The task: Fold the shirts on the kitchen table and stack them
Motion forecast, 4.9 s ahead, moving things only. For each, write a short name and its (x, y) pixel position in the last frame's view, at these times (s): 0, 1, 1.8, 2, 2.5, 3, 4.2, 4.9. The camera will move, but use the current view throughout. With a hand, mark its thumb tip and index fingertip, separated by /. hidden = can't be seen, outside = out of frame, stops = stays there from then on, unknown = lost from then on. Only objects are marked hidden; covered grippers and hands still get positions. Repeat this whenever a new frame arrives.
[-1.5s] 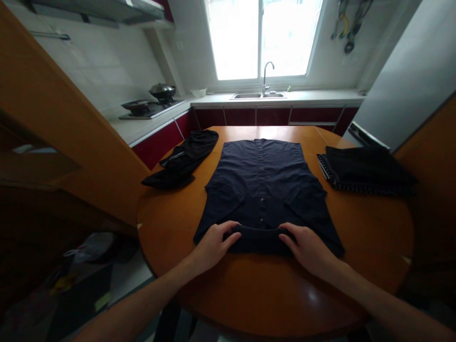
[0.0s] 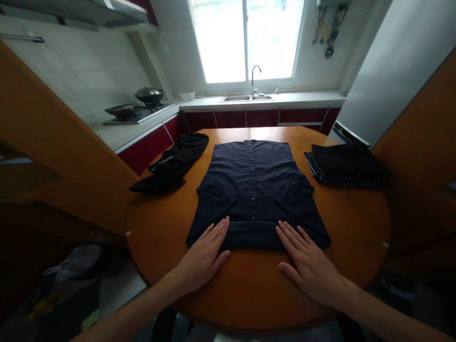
left hand: (226, 249)/(231, 223) (245, 267)/(255, 242) (243, 255)/(248, 226) (243, 255)/(253, 229) (249, 267)/(259, 233) (235, 251)/(238, 222) (225, 258)/(245, 244) (222, 252)/(245, 240)
right hand: (282, 260)/(276, 229) (281, 245)/(273, 225) (277, 256)/(270, 227) (276, 256)/(270, 227) (263, 266)/(255, 232) (276, 251)/(265, 225) (294, 251)/(270, 242) (292, 245)/(271, 236)

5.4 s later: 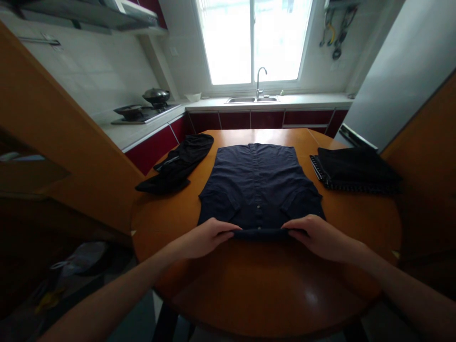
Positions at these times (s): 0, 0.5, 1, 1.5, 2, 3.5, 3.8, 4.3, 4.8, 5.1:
navy button-up shirt: (259, 191) (258, 186) (259, 186) (258, 183) (258, 174) (257, 172) (257, 172) (257, 174) (255, 201) (255, 201)
left hand: (234, 235)/(243, 232) (236, 203)/(235, 204) (224, 210)/(228, 204) (225, 199)/(226, 199) (229, 174)/(228, 175) (203, 202)/(202, 200) (203, 199)/(201, 201) (203, 202)/(201, 205) (178, 232)/(174, 239) (221, 187)/(219, 189)
right hand: (292, 232)/(280, 233) (279, 203)/(280, 206) (297, 210)/(298, 212) (295, 196)/(304, 202) (286, 172)/(294, 176) (315, 200)/(316, 200) (314, 196)/(315, 198) (319, 198)/(321, 202) (331, 229)/(336, 236) (286, 187)/(286, 190)

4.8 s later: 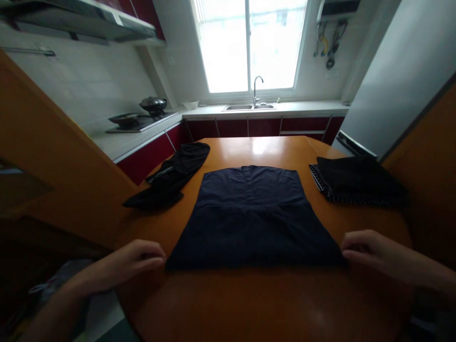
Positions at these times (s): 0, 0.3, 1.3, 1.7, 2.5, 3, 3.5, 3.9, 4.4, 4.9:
left hand: (168, 258)/(163, 266) (216, 204)/(215, 205) (244, 214)/(250, 201) (254, 227)/(259, 208) (231, 225)/(230, 206) (256, 261)/(264, 232) (235, 286)/(253, 265) (210, 207)/(211, 202) (216, 206)/(213, 208) (217, 201)/(219, 194)
right hand: (338, 252)/(343, 258) (286, 202)/(286, 205) (265, 208)/(261, 196) (272, 218)/(274, 199) (275, 232)/(275, 210) (265, 253)/(260, 226) (291, 265)/(287, 236) (293, 207)/(287, 203) (286, 202)/(287, 204) (285, 198)/(283, 194)

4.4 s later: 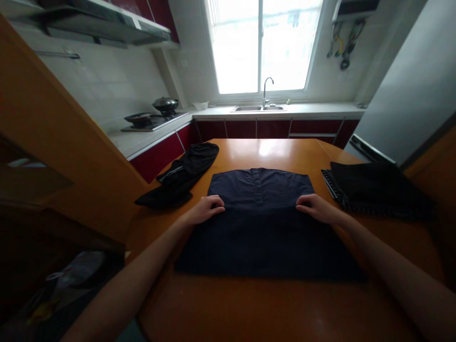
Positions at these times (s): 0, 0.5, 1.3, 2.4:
left hand: (226, 208)/(222, 209) (227, 203)/(228, 196) (237, 226)/(243, 210) (193, 238)/(195, 220)
right hand: (297, 208)/(298, 210) (297, 204)/(295, 199) (305, 232)/(306, 212) (333, 247)/(332, 226)

